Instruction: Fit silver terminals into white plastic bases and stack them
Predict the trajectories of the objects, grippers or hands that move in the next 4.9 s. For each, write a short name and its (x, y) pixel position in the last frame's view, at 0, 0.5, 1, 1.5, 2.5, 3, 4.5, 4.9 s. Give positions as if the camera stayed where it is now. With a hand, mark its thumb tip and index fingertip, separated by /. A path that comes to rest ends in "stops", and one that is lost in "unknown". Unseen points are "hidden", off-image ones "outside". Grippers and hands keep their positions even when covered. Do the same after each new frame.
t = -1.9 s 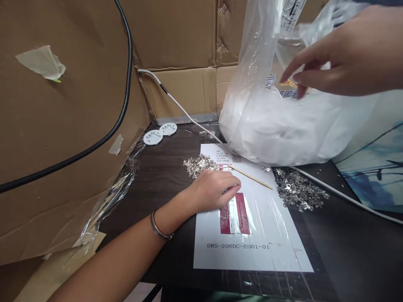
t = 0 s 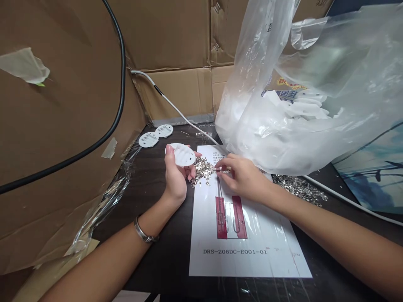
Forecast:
round white plastic base: (182, 154) (190, 158) (198, 166) (205, 168) (226, 178) (226, 173) (224, 185) (227, 185)
left hand: (168, 143)/(191, 149) (176, 146)/(201, 153) (182, 151)/(213, 155) (198, 157)/(217, 149) (212, 163)/(239, 175) (212, 164)/(238, 174) (241, 199)/(234, 167) (243, 210)/(234, 164)

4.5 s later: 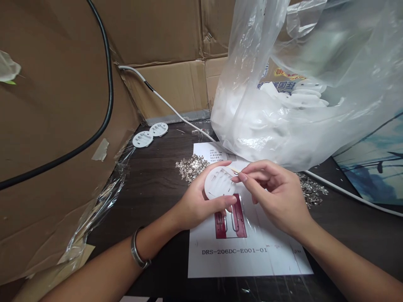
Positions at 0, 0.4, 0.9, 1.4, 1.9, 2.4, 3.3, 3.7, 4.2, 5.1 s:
round white plastic base: (220, 184) (223, 184) (223, 185) (222, 184) (225, 189) (224, 190) (226, 194) (224, 191) (222, 180) (214, 175)
small silver terminal: (235, 172) (234, 173) (232, 171) (233, 170) (234, 183) hidden hidden hidden hidden hidden
left hand: (238, 199)/(231, 165) (241, 210)/(231, 161) (241, 216)/(229, 163) (241, 217)/(226, 162) (244, 234)/(233, 175) (240, 217)/(231, 165) (239, 217)/(236, 174) (244, 223)/(229, 172) (235, 203)/(223, 161) (228, 170)/(223, 163)
right hand: (239, 175)/(242, 178) (238, 173)/(243, 174) (240, 173)/(240, 173) (240, 171)/(242, 175) (234, 186)/(236, 194) (240, 179)/(240, 188) (236, 181)/(242, 189) (235, 179)/(240, 185) (229, 171)/(234, 173) (224, 167)/(223, 165)

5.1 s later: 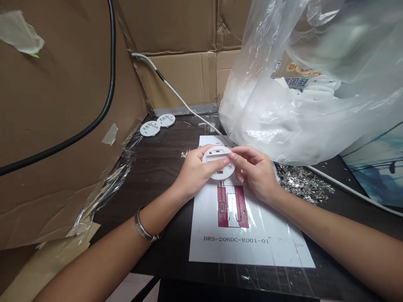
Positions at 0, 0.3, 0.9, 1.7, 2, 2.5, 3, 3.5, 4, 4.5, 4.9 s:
round white plastic base: (219, 163) (217, 161) (211, 162) (220, 174) (219, 175) (227, 173) (225, 180) (232, 194) stops
thin wooden stick: hidden hidden (235, 163) (243, 171) (242, 172) (261, 164) (266, 166) (270, 169) (268, 171) (265, 172) (264, 172)
small silver terminal: hidden hidden (228, 160) (233, 169) (233, 170) hidden hidden hidden hidden hidden hidden
left hand: (233, 158)/(228, 152) (231, 155)/(229, 146) (221, 149)/(219, 150) (233, 163)/(232, 165) (236, 166)/(232, 166) (226, 156)/(237, 154) (221, 157)/(224, 145) (227, 161)/(225, 148) (228, 162)/(226, 150) stops
right hand: (229, 154)/(228, 154) (233, 151)/(223, 149) (242, 162)/(244, 166) (243, 169)/(248, 179) (241, 172)/(247, 181) (237, 175)/(239, 167) (236, 183)/(242, 179) (241, 190)/(247, 189) (239, 192)/(245, 190) stops

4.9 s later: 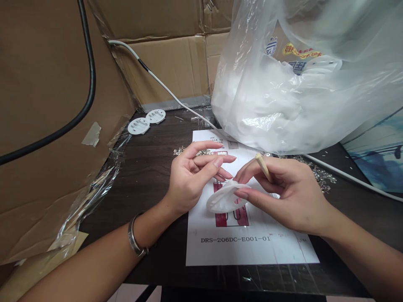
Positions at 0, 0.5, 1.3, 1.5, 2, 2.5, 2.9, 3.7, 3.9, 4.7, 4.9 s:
round white plastic base: (227, 196) (231, 176) (229, 178) (229, 176) (224, 177) (222, 177) (222, 179) (222, 181) (222, 181) (223, 176) (229, 187)
thin wooden stick: (263, 167) (275, 168) (269, 152) (267, 151) (261, 153) (274, 150) (252, 162) hidden hidden (285, 166) (294, 173)
left hand: (224, 158)/(222, 147) (224, 163)/(228, 150) (212, 151)/(213, 145) (216, 153)/(221, 147) (239, 179)/(238, 164) (237, 171)/(237, 157) (237, 172)/(236, 166) (232, 164)/(239, 170) (233, 164)/(236, 172) (211, 153)/(229, 152) (218, 156)/(220, 148)
right hand: (235, 191)/(244, 191) (246, 181)/(250, 190) (237, 168)/(249, 173) (234, 169)/(247, 172) (233, 170)/(239, 171) (242, 157)/(238, 161) (252, 151)/(249, 179) (237, 165)/(251, 178) (236, 165)/(249, 177) (235, 174)/(231, 169) (236, 176)/(234, 174)

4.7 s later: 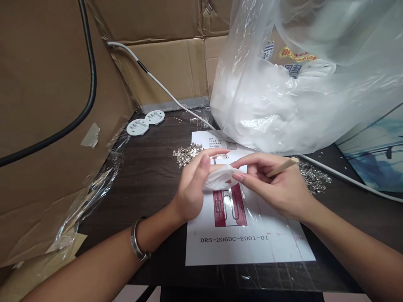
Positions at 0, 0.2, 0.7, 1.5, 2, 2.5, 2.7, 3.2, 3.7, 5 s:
round white plastic base: (222, 177) (228, 187) (229, 194) (217, 169) (216, 169) (218, 171) (217, 173) (219, 173) (213, 164) (213, 160)
thin wooden stick: (282, 167) (290, 174) (280, 174) (302, 138) (270, 152) (285, 158) (296, 166) (285, 169) (276, 158) (256, 154)
small silver terminal: hidden hidden hidden hidden hidden (242, 157) (243, 159) (234, 162) (228, 150) (222, 152)
left hand: (210, 154)/(228, 153) (217, 157)/(219, 149) (224, 161)/(221, 152) (223, 158)/(227, 153) (221, 157)/(226, 157) (224, 159)/(227, 159) (226, 161)/(228, 160) (226, 161)/(230, 159) (220, 152)/(222, 152) (219, 152)/(221, 148)
right hand: (234, 175)/(230, 170) (235, 176)/(233, 174) (231, 182)/(230, 182) (269, 154)/(265, 155) (269, 160)/(271, 166) (243, 163)/(248, 164) (243, 166)/(246, 166) (233, 164)/(236, 162) (231, 156)/(229, 151) (226, 154)/(229, 159)

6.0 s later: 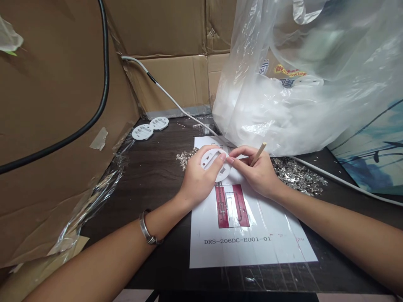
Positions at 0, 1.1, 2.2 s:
thin wooden stick: (258, 154) (224, 154) (226, 153)
left hand: (226, 155)/(224, 154) (212, 146)/(218, 154) (221, 148)/(219, 149)
right hand: (226, 159)/(228, 161) (230, 160)/(220, 154) (228, 157)/(219, 150)

